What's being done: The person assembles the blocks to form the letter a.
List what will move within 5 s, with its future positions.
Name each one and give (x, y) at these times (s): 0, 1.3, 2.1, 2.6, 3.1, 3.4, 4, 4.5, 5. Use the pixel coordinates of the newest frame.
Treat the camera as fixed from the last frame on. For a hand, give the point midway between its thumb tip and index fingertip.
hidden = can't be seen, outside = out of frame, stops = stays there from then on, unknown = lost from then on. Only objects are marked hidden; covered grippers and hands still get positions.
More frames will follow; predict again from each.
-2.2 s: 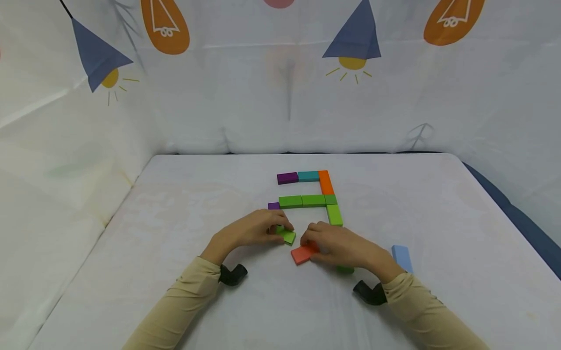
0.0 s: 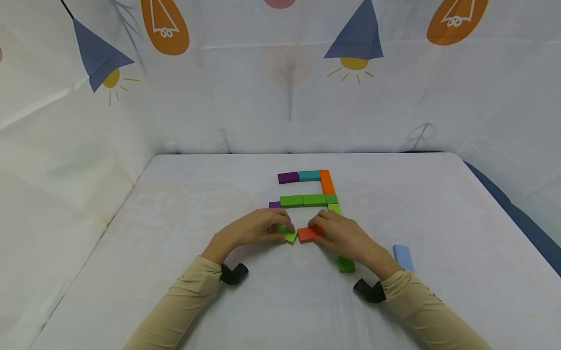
left hand: (288, 240) (275, 228) (273, 229) (280, 237) (283, 243) (283, 243) (283, 243) (291, 240) (304, 242)
right hand: (314, 238) (325, 242) (321, 245) (315, 240) (312, 242) (312, 240) (313, 239) (323, 238) (343, 241)

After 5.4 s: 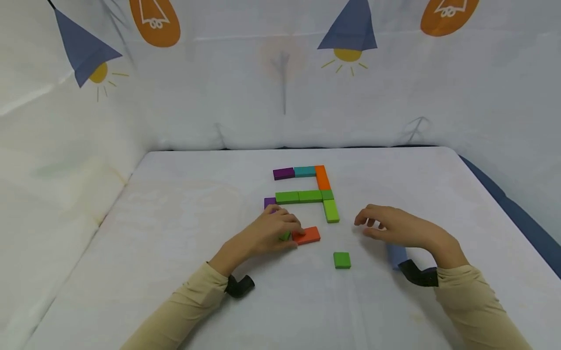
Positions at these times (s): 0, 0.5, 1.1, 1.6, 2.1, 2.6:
small green square block: (342, 261) (342, 261) (341, 258) (337, 240) (334, 230) (333, 228)
right hand: (364, 232) (362, 247) (343, 261) (342, 246) (339, 238) (339, 237)

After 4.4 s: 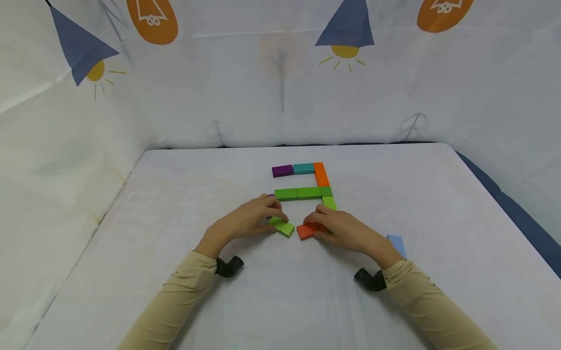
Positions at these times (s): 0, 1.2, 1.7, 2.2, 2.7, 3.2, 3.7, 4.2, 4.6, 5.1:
left hand: (281, 230) (272, 199) (280, 201) (278, 203) (272, 204) (271, 204) (270, 204) (274, 204) (279, 228) (277, 228)
right hand: (311, 234) (345, 228) (343, 231) (344, 230) (334, 229) (334, 227) (334, 228) (344, 224) (371, 224) (392, 240)

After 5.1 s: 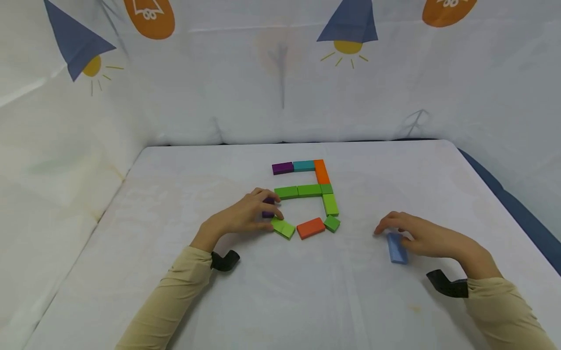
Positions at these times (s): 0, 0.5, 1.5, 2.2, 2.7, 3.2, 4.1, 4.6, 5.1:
light blue rectangular block: (397, 248) (396, 249) (375, 241) (363, 239) (356, 237) (352, 237) (346, 235) stops
left hand: (277, 227) (277, 212) (270, 207) unknown
right hand: (393, 240) (400, 250) (377, 247) (365, 244) (358, 242) (352, 242) (348, 241) stops

